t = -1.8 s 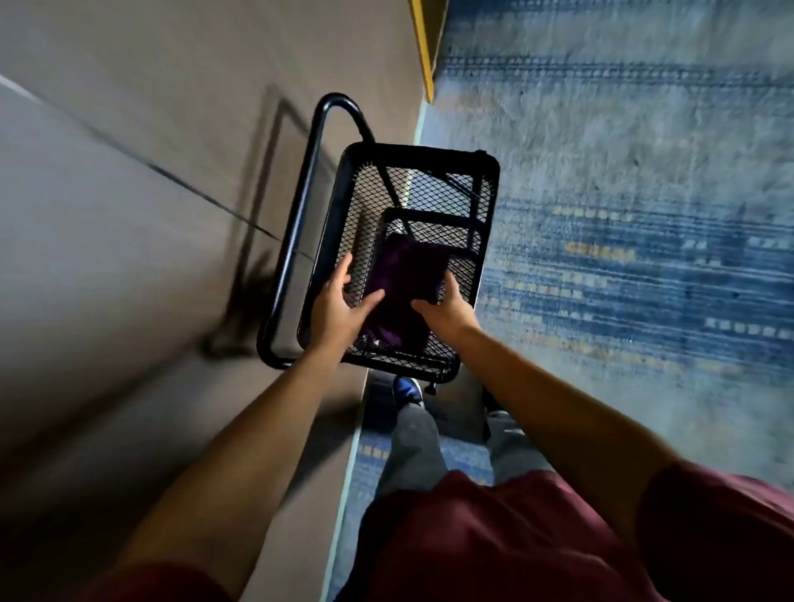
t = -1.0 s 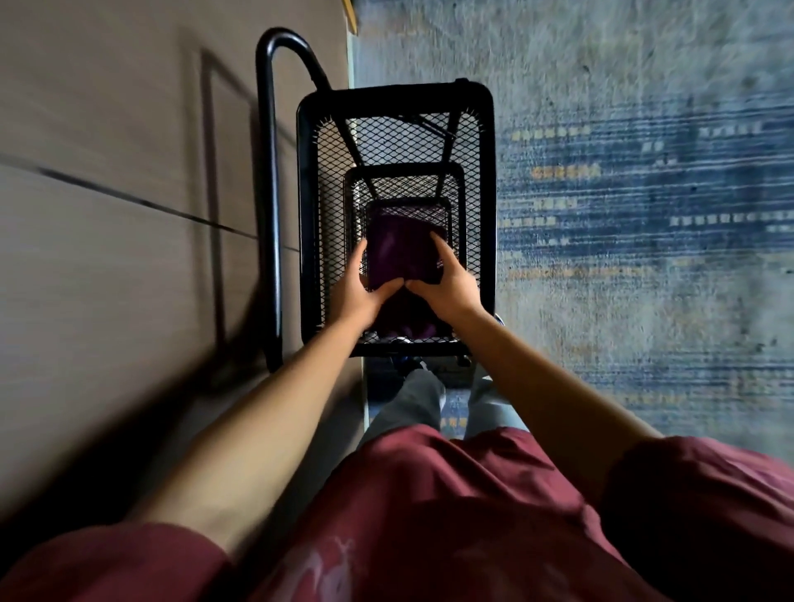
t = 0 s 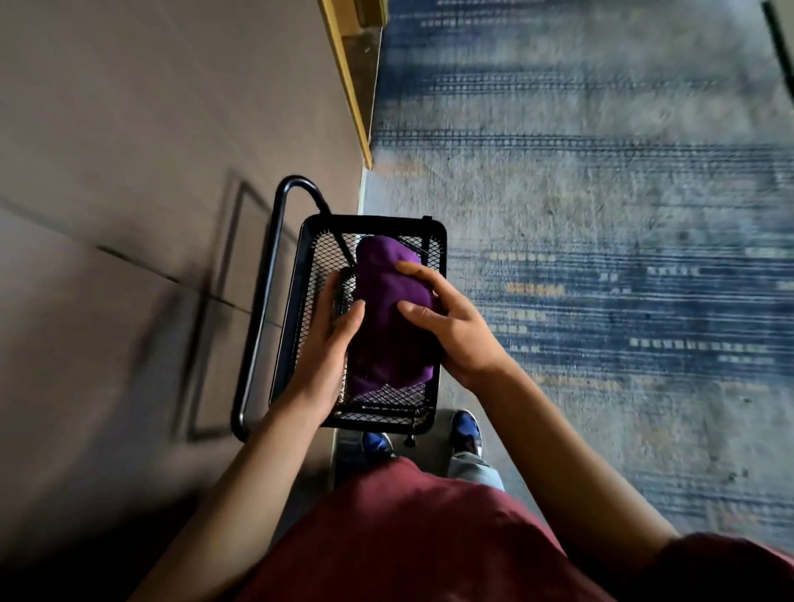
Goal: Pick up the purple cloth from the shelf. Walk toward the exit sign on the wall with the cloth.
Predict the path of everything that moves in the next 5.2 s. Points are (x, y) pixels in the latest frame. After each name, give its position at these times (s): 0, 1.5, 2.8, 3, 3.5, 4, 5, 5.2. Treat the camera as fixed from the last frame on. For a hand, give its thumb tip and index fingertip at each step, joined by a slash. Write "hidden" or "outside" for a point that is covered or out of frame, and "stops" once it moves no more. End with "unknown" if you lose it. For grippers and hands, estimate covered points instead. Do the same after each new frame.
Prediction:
purple cloth: (391, 313) outside outside outside outside outside outside outside
left hand: (364, 304)/(348, 269) outside/(355, 581) outside outside unknown
right hand: (398, 311)/(395, 271) (412, 559)/(399, 508) outside outside outside outside unknown

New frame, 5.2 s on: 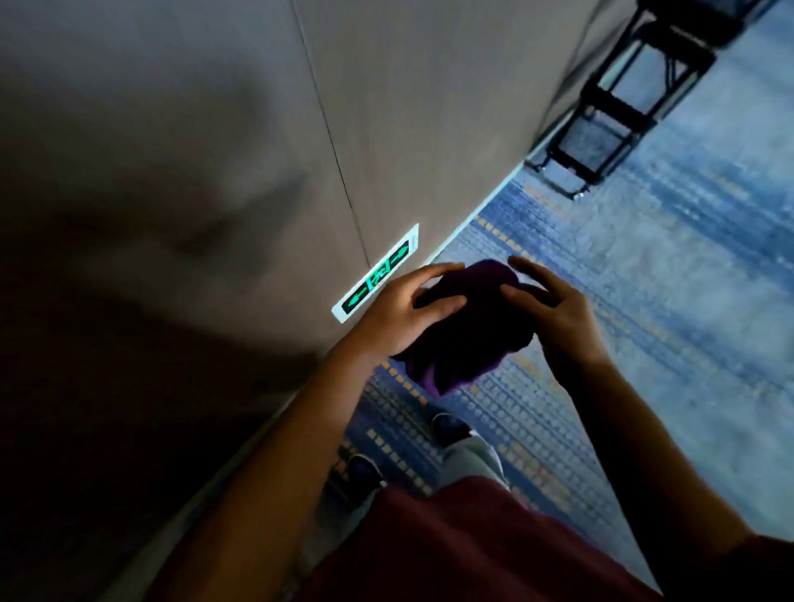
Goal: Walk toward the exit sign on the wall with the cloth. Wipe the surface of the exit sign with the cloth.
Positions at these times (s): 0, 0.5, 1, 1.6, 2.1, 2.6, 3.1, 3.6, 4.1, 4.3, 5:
purple cloth: (469, 328) (466, 303) (442, 301) (422, 295) (409, 308) (392, 312) (402, 307) (418, 288) (422, 259) (421, 254) (411, 250)
left hand: (457, 303)/(457, 269) (454, 309)/(474, 266) (437, 299)/(453, 259) (412, 292)/(421, 270) (392, 284)/(400, 271) (380, 291)/(379, 268) (390, 280)/(389, 255) (408, 261)/(421, 243) (421, 242)/(439, 218) (416, 238)/(428, 212) (403, 234)/(422, 212)
right hand: (501, 295)/(507, 262) (491, 302)/(497, 281) (456, 276)/(459, 263) (433, 283)/(446, 277) (420, 297)/(429, 288) (397, 299)/(401, 291) (404, 294)/(410, 282) (421, 271)/(423, 268) (433, 244)/(445, 232) (433, 240)/(443, 229) (417, 233)/(426, 219)

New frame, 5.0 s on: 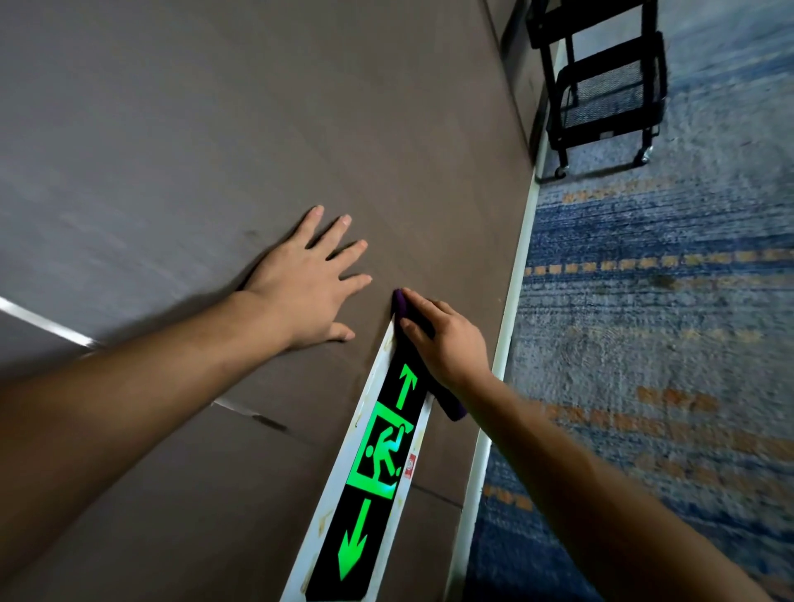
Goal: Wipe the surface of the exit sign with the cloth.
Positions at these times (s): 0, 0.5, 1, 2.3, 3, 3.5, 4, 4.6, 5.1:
purple cloth: (419, 356) (399, 383) (413, 350) (378, 414) (398, 378) (393, 388) (371, 435) (385, 428) (337, 525)
left hand: (360, 326)/(376, 263) (356, 334)/(376, 274) (350, 338)/(374, 277) (341, 356)/(365, 288) (347, 355)/(368, 288) (344, 353)/(365, 288) (327, 376)/(354, 305) (294, 455)/(313, 366) (291, 462)/(317, 380)
right hand: (405, 316)/(408, 282) (389, 362)/(390, 331) (407, 312)/(409, 289) (370, 398)/(374, 368) (390, 340)/(397, 315) (386, 351)/(391, 324) (362, 412)/(373, 374) (374, 381)/(380, 352) (331, 498)/(344, 451)

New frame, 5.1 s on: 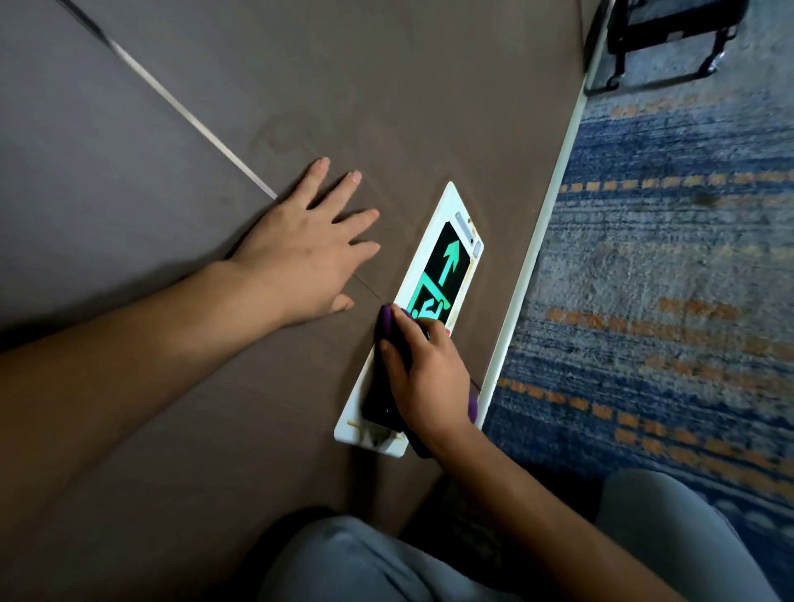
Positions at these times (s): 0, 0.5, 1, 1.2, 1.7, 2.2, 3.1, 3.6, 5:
purple cloth: (390, 362) (393, 372) (414, 318) (406, 340) (409, 337) (373, 405) (354, 437) (348, 451) (385, 464)
left hand: (356, 299)/(379, 232) (356, 304)/(377, 238) (357, 310)/(375, 242) (350, 317)/(370, 246) (351, 327)/(377, 250) (350, 325)/(373, 252) (308, 379)/(342, 284) (307, 382)/(342, 289) (312, 393)/(359, 316)
right hand: (385, 340)/(396, 306) (384, 339)/(393, 305) (411, 279)/(420, 253) (400, 300)/(410, 274) (406, 291)/(408, 266) (372, 382)/(378, 343) (357, 419)/(361, 382) (344, 436)/(350, 403) (388, 446)/(396, 413)

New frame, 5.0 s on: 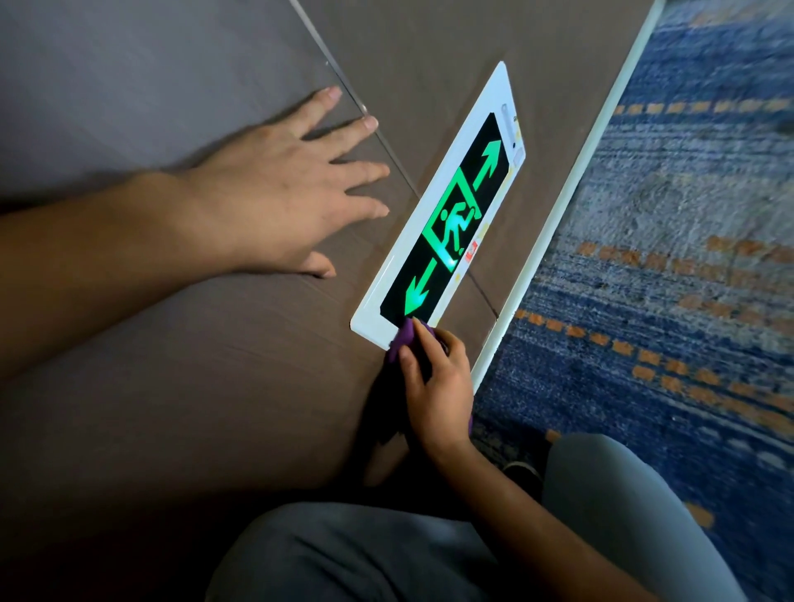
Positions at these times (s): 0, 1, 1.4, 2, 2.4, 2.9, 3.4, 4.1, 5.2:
purple cloth: (399, 366) (381, 351) (415, 376) (455, 314) (412, 374) (428, 351) (448, 316) (442, 318) (494, 246)
left hand: (332, 274)/(387, 197) (338, 274)/(387, 198) (339, 272)/(387, 195) (351, 269)/(393, 187) (351, 269)/(391, 191) (353, 269)/(394, 191) (395, 235)/(423, 134) (423, 200)/(451, 137) (425, 176)/(456, 107)
right hand: (404, 349)/(414, 319) (371, 334)/(389, 310) (412, 359)/(426, 335) (459, 272)/(469, 259) (415, 350)/(423, 328) (431, 314)/(442, 290) (456, 279)/(461, 260) (446, 298)/(457, 271) (504, 200)/(513, 182)

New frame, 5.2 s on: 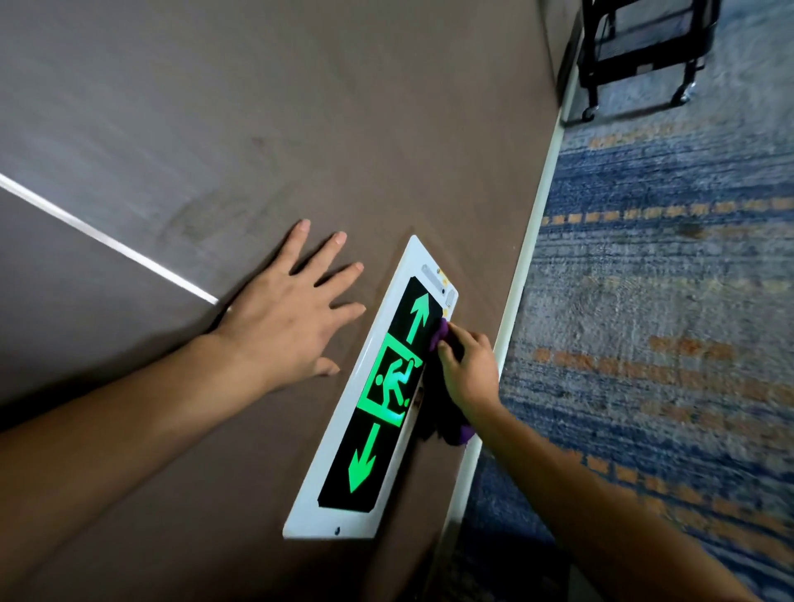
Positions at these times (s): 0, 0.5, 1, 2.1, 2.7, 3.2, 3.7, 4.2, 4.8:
purple cloth: (442, 385) (423, 428) (448, 363) (412, 300) (417, 287) (451, 346) (420, 270) (416, 384) (420, 310)
right hand: (443, 341)/(450, 319) (424, 384)/(434, 357) (448, 321)/(452, 293) (420, 265)/(422, 243) (409, 259)/(414, 235) (456, 296)/(458, 286) (408, 245)/(410, 224) (385, 371)/(396, 336) (419, 280)/(434, 254)

